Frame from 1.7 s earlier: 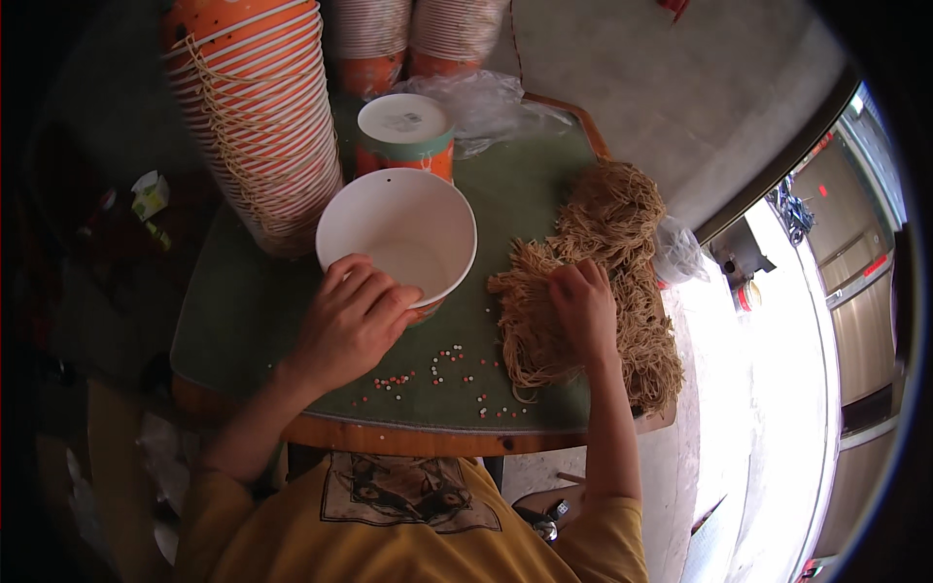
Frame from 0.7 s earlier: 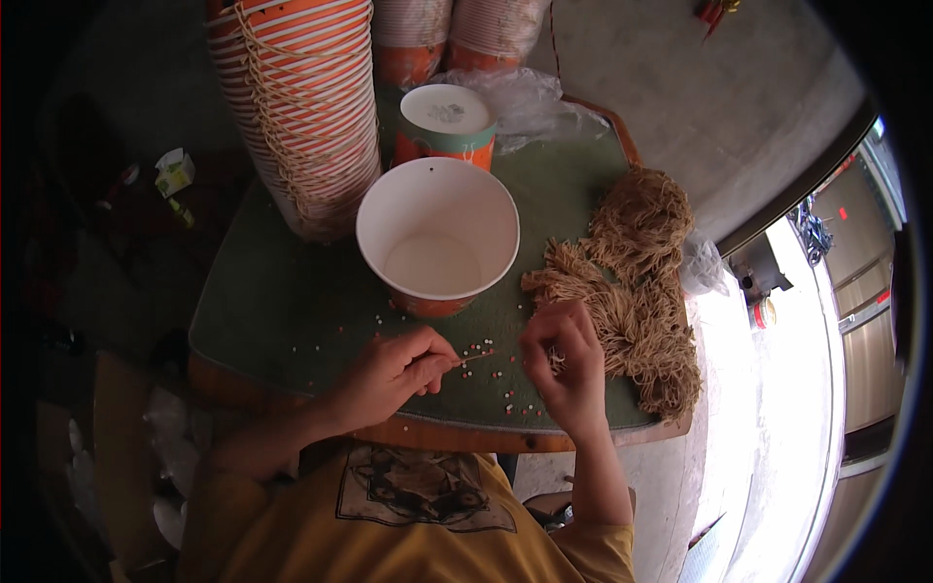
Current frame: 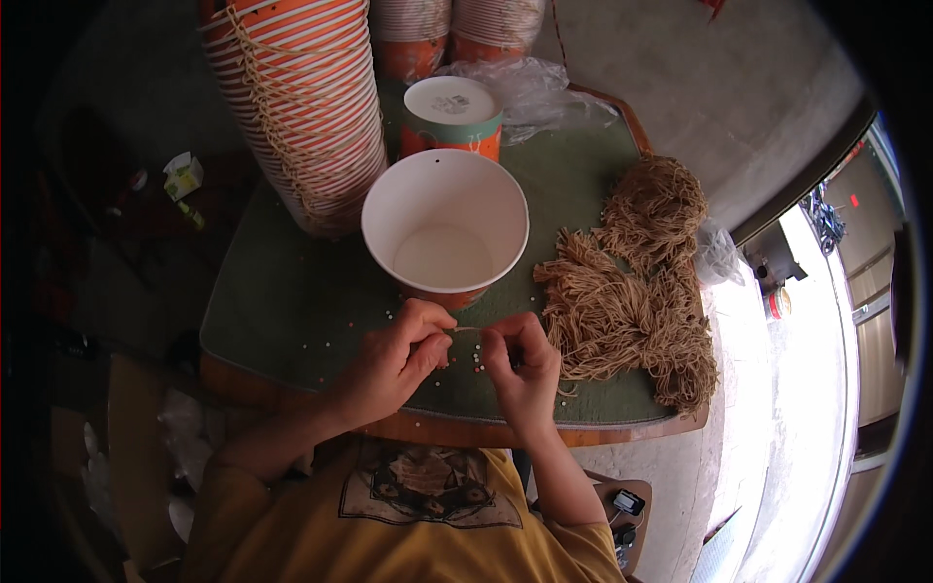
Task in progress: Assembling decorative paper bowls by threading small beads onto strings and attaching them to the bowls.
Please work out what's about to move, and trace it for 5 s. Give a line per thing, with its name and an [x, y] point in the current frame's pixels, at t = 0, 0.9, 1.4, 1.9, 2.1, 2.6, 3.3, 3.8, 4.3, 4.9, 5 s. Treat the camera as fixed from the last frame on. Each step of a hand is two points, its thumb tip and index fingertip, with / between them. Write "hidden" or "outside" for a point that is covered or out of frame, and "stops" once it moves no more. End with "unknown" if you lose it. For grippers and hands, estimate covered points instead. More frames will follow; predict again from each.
single tan twine string: [469, 329] [465, 328] [473, 308] [469, 317] [471, 300] [494, 285] [502, 274] [499, 267] [508, 281] [513, 295] [511, 298]
left hand: [447, 346]/[445, 323] [431, 319]/[428, 299] [445, 310]/[452, 292] [455, 313]/[465, 286] [457, 291]/[472, 272] [478, 277]/[479, 268] [480, 290]/[489, 269] [494, 290]/[495, 293] [498, 294]/[496, 304] [501, 295]/[494, 295] [500, 293]/[491, 296]
right hand: [480, 336]/[489, 337] [467, 335]/[482, 334] [477, 314]/[490, 315] [475, 309]/[488, 311] [479, 306]/[487, 310] [492, 293]/[499, 282] [513, 290]/[511, 274] [539, 238]/[517, 233] [552, 267]/[531, 264] [514, 307]/[525, 300] [511, 311]/[522, 304]

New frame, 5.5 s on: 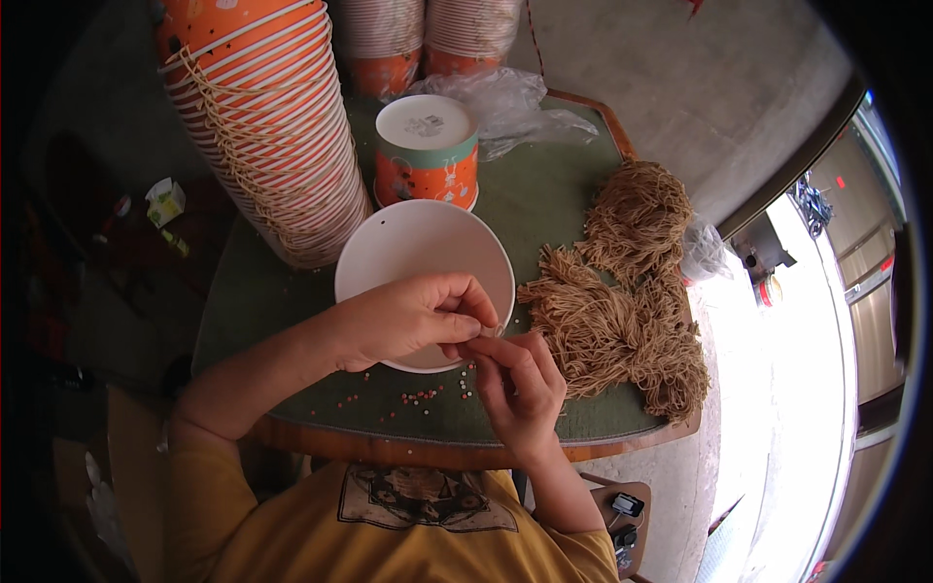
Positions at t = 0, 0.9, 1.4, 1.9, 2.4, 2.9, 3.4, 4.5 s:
left hand: [481, 324]/[489, 325] [472, 344]/[488, 324] [467, 351]/[467, 339] [468, 353]/[477, 333] [470, 351]/[470, 341] [474, 350]/[472, 334] [470, 351]/[464, 340] [466, 345]/[467, 332]

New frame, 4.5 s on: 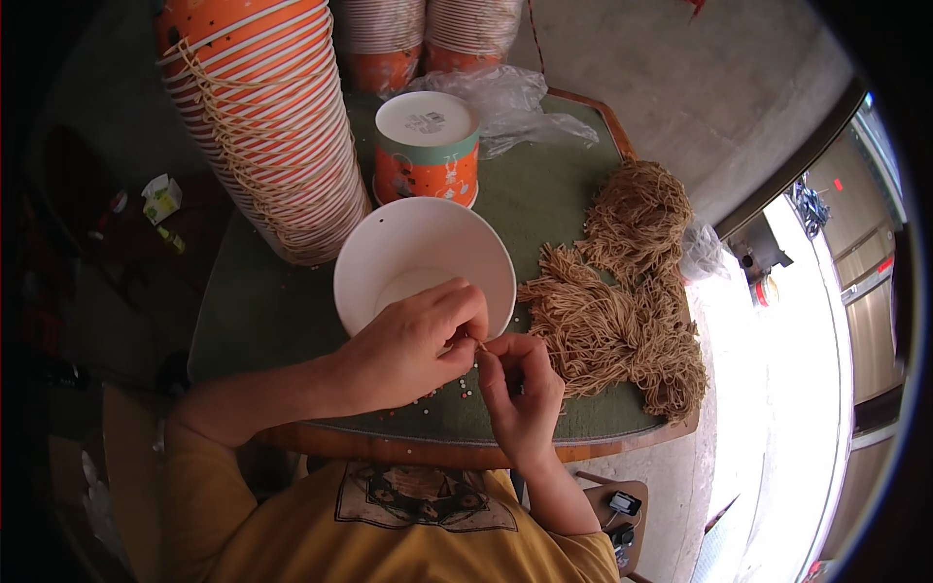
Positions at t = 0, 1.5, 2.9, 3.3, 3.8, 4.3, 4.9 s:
orange paper bowl with white interior: [424, 275] [425, 277] [420, 266] [434, 249] [430, 248] [397, 308] [395, 308]
single tan twine string: [483, 347] [480, 352] [420, 415] [396, 407] [419, 439] [502, 278] [492, 320]
left hand: [468, 345]/[469, 332] [472, 342]/[472, 332] [438, 363]/[456, 372] [409, 332]/[432, 340] [482, 363]/[478, 298] [333, 285]/[320, 278] [450, 433]/[448, 428]
right hand: [485, 356]/[493, 349] [482, 365]/[493, 363] [414, 450]/[419, 452] [395, 446]/[398, 448] [408, 517]/[391, 506] [607, 304]/[598, 350] [519, 361]/[513, 358]

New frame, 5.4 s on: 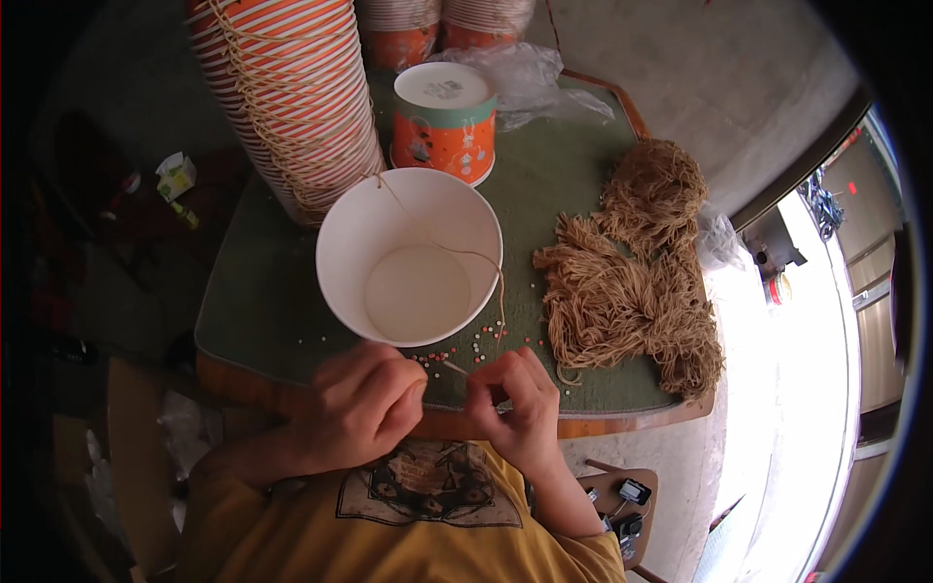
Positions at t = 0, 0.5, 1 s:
single tan twine string: [497, 270] [489, 260] [492, 251]
left hand: [421, 387]/[422, 372] [408, 317]/[423, 297] [417, 322]/[438, 290]
right hand: [474, 387]/[480, 385] [469, 356]/[480, 363] [463, 341]/[479, 343]

